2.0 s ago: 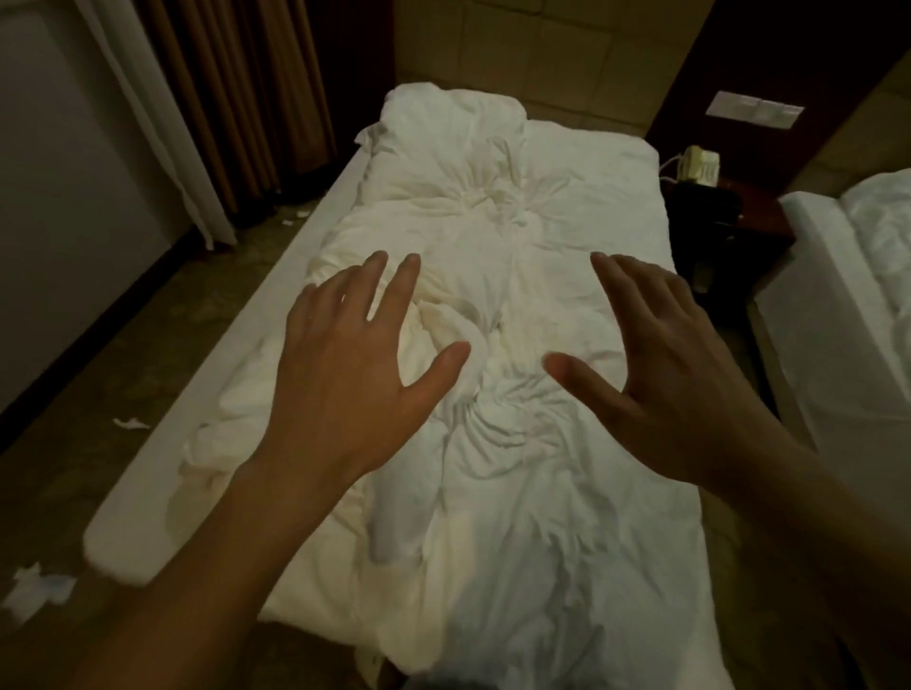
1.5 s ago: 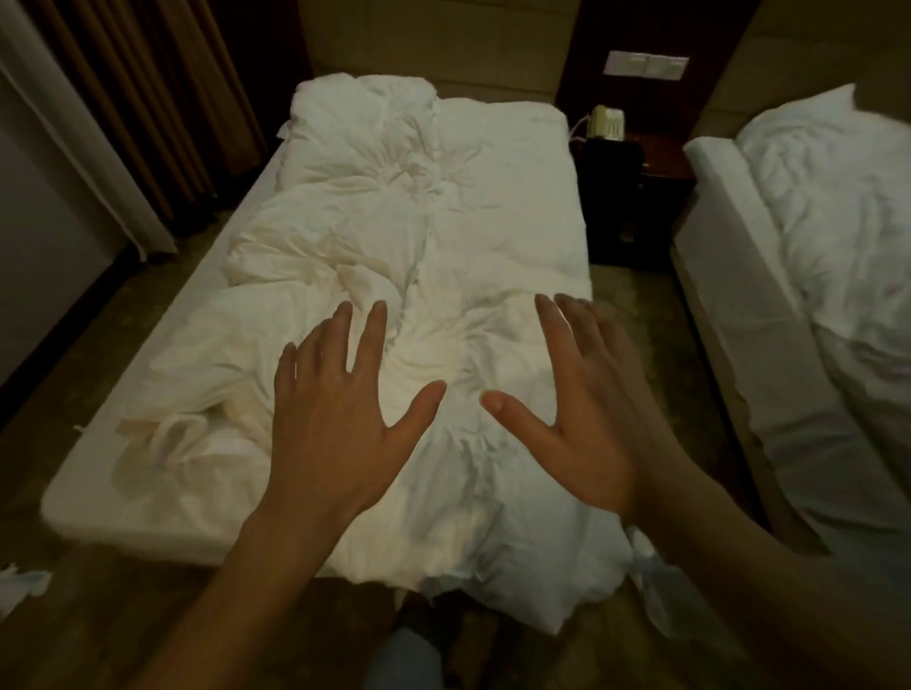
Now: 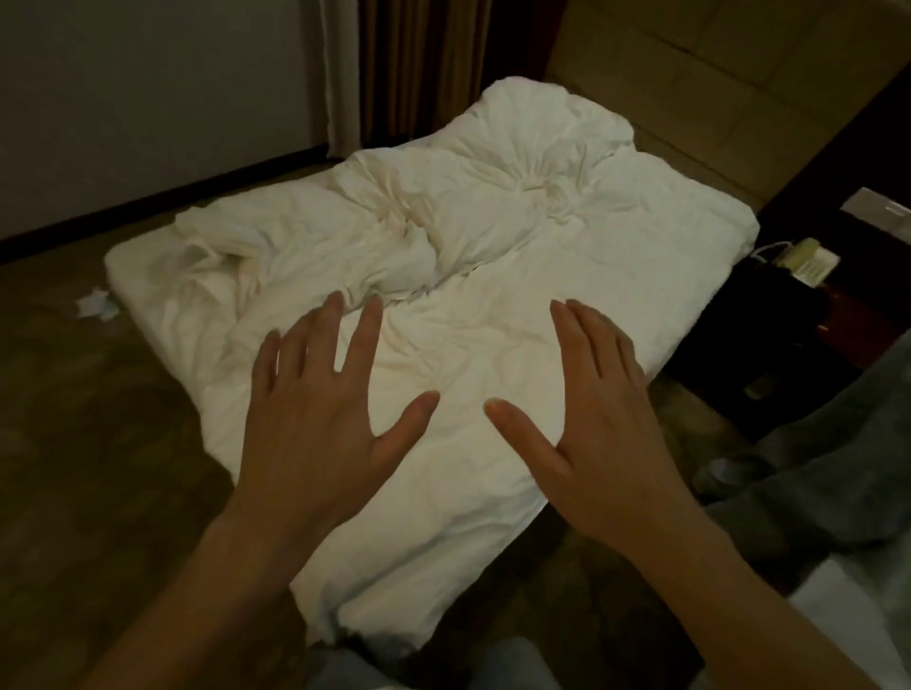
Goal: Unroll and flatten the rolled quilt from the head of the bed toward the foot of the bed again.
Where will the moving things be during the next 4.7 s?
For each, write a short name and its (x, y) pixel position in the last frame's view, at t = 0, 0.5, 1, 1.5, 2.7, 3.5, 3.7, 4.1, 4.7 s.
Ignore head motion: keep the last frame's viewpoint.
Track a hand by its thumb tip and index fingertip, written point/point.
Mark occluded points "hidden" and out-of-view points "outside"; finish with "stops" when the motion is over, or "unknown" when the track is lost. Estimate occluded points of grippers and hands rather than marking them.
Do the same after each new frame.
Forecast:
white quilt: (441, 292) (441, 292) (441, 292) (415, 380) (389, 252) (364, 246) (355, 252) stops
left hand: (428, 385)/(370, 307) (524, 546)/(432, 511) (480, 550)/(417, 557) (434, 510)/(407, 510) (307, 246)/(294, 274) (287, 268)/(262, 270) (248, 268)/(218, 265) outside outside/(1, 158)
right hand: (495, 390)/(554, 303) (592, 542)/(561, 442) (506, 552)/(497, 495) (448, 505)/(452, 481) (325, 242)/(349, 256) (309, 259)/(313, 257) (268, 269)/(282, 253) (71, 288)/(155, 235) (38, 195)/(122, 185)

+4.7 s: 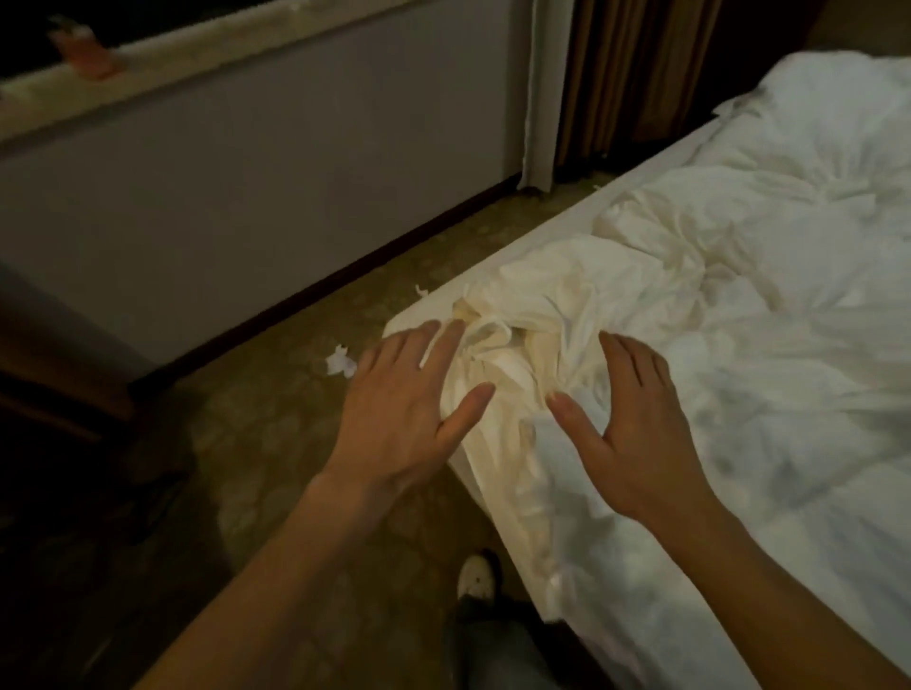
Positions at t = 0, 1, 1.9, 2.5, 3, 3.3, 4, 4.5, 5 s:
white quilt: (726, 327) (612, 367) (558, 367) (570, 366) (578, 370) (552, 383) (562, 375) (581, 387) (622, 300)
left hand: (486, 363)/(462, 311) (510, 325)/(503, 319) (398, 362)/(408, 349) (427, 362)/(444, 332) (452, 345)/(451, 335) (408, 367)/(409, 359) (411, 344)/(423, 345) (438, 356)/(462, 339) (427, 251)/(471, 237)
right hand: (552, 371)/(591, 326) (516, 345)/(543, 365) (429, 401)/(453, 412) (436, 374)/(472, 385) (457, 359)/(475, 379) (413, 385)/(416, 415) (409, 364)/(426, 385) (442, 365)/(487, 372) (442, 272)/(494, 301)

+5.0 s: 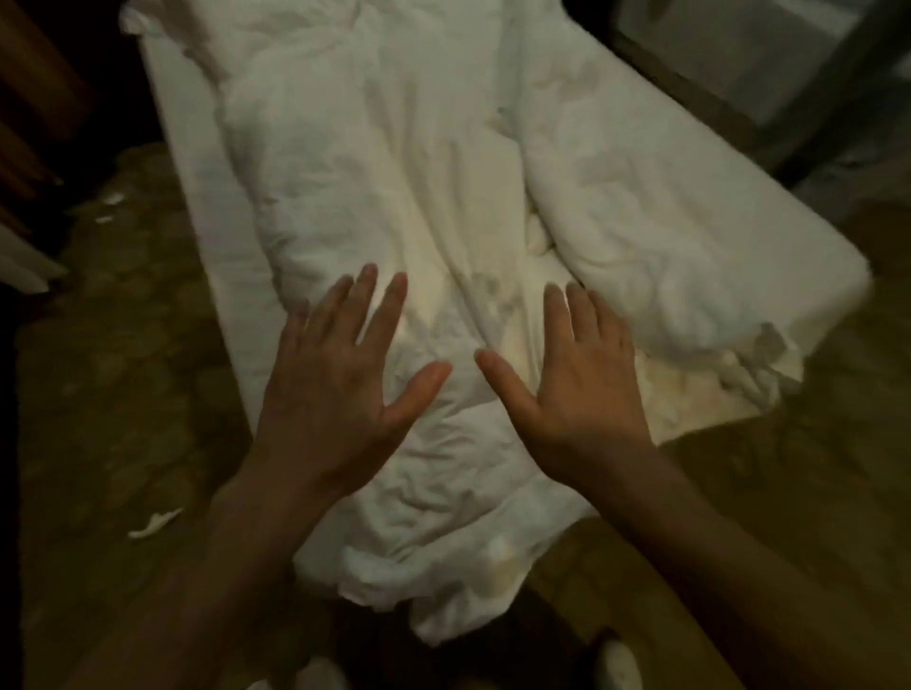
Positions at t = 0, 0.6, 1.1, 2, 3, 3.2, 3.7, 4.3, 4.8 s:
white quilt: (455, 228) (455, 228) (506, 228) (533, 231) (525, 239) (508, 236) (465, 233) (427, 283) (424, 279)
left hand: (435, 355)/(397, 270) (571, 200)/(576, 141) (574, 248)/(575, 225) (622, 211)/(637, 206) (589, 182)/(573, 204) (559, 176)/(535, 192) (493, 167)/(468, 189) (368, 308)/(352, 310) (363, 321)/(372, 317)
right hand: (485, 345)/(555, 280) (650, 297)/(728, 307) (612, 290)/(687, 309) (629, 232)/(676, 257) (599, 229)/(609, 285) (570, 226)/(573, 281) (521, 238)/(527, 302) (383, 389)/(403, 441) (394, 389)/(408, 433)

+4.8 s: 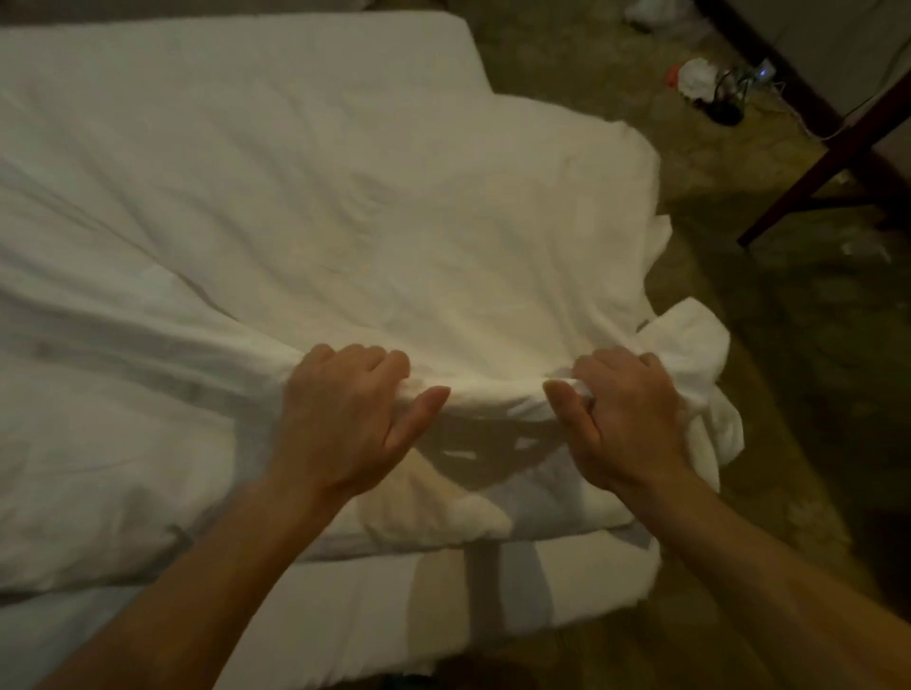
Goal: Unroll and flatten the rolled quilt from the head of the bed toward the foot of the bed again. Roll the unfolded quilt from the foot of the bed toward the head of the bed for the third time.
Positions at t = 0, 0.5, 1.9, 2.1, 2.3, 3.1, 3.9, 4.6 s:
white quilt: (342, 313) (361, 299) (344, 105) (335, 99) (339, 93) (349, 79) (322, 128) (299, 98)
left hand: (443, 368)/(397, 384) (462, 388)/(424, 356) (422, 101)/(392, 111) (396, 46)/(358, 42) (381, 12)/(352, 1) (404, 19)/(366, 49) (420, 130)/(393, 115) (379, 86)/(345, 63)
right hand: (561, 356)/(574, 386) (494, 400)/(501, 364) (438, 70)/(427, 84) (415, 61)/(414, 60) (445, 13)/(442, 20) (487, 26)/(513, 73) (427, 121)/(447, 103) (434, 72)/(455, 54)

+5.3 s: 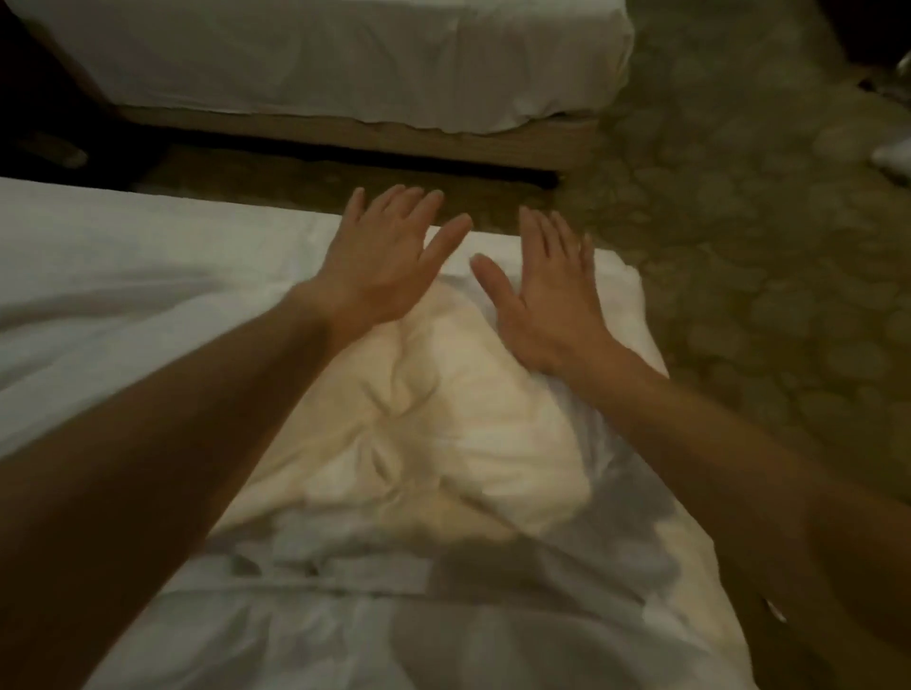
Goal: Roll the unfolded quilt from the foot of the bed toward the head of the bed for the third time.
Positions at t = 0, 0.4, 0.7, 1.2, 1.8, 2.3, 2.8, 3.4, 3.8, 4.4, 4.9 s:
white quilt: (370, 441) (425, 413) (416, 454) outside hidden hidden outside hidden outside outside outside
left hand: (463, 226)/(439, 189) (436, 298)/(400, 293) (429, 310)/(379, 338) unknown
right hand: (482, 251)/(526, 207) (466, 281)/(502, 275) (482, 313)/(526, 329) unknown

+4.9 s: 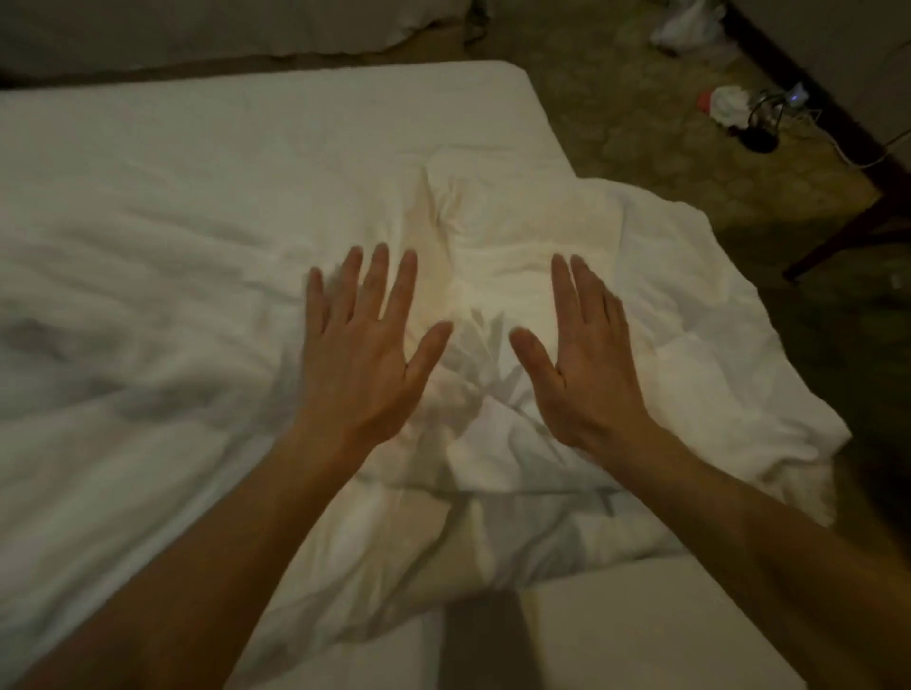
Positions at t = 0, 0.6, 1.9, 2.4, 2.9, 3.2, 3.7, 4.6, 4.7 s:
white quilt: (384, 384) (384, 384) (316, 391) (202, 440) (135, 447) (65, 450) (83, 440) outside outside
left hand: (431, 325)/(393, 259) (206, 332)/(174, 244) (189, 554)/(196, 519) outside outside outside outside outside outside
right hand: (514, 335)/(549, 265) (260, 341)/(369, 278) (221, 585)/(304, 546) outside outside outside outside outside outside

